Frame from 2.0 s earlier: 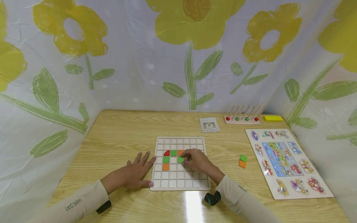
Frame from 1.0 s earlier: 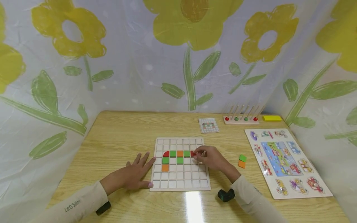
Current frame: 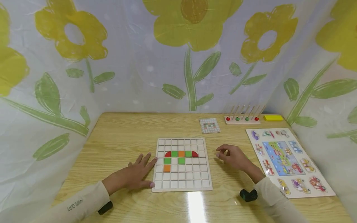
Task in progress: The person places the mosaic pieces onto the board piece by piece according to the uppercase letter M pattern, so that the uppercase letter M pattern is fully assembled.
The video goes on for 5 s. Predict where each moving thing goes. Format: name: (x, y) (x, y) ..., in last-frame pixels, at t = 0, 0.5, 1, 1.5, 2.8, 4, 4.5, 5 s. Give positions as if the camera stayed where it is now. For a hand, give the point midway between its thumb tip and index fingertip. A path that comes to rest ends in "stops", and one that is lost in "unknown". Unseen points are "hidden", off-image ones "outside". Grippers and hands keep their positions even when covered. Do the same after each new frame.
green square mosaic tile: (244, 159) (244, 159) (244, 159) (244, 157) (242, 155) (229, 148) (220, 149) (215, 151)
right hand: (211, 152) (223, 151) (236, 152) (235, 155) (234, 154) (222, 148) (214, 148) (209, 150)

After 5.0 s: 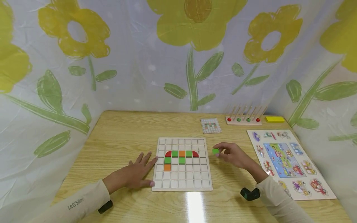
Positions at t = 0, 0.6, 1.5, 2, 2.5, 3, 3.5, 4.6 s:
green square mosaic tile: (215, 151) (210, 155) (204, 159) (203, 159) (202, 160) (199, 160) (197, 160) (196, 161)
right hand: (210, 150) (205, 154) (200, 157) (198, 158) (197, 159) (194, 159) (192, 160) (190, 160)

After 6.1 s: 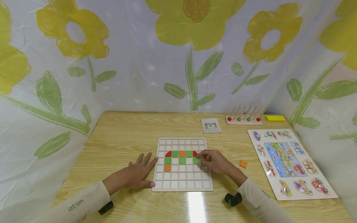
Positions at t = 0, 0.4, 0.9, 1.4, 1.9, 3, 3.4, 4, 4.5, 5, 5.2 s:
orange square mosaic tile: (243, 164) (243, 164) (243, 164) hidden hidden (243, 163) (243, 162) (236, 160) (230, 159) (226, 159) (225, 160)
right hand: (193, 160) (199, 161) (207, 164) (219, 163) (231, 160) (234, 162) (232, 161) (227, 158) (222, 158) (217, 159) (217, 159)

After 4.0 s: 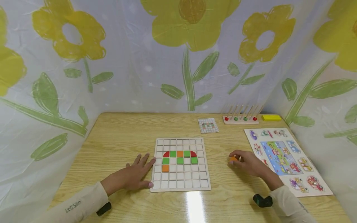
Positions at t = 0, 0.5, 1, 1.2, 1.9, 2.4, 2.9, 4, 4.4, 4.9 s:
orange square mosaic tile: (233, 159) (228, 158) (223, 159) (222, 159) (219, 158) (217, 159) (213, 160) (206, 162) (202, 165) (199, 166)
right hand: (224, 158) (219, 158) (215, 158) (214, 158) (212, 158) (210, 158) (207, 159) (200, 161) (197, 165) (194, 165)

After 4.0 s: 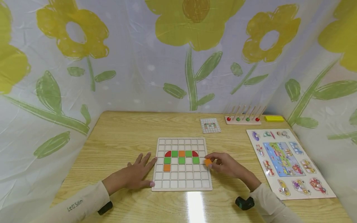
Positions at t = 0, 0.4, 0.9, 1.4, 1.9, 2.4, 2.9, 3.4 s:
orange square mosaic tile: (208, 162) (204, 165) (201, 166) (199, 167) stops
right hand: (202, 161) (198, 165) (195, 165) (193, 167) stops

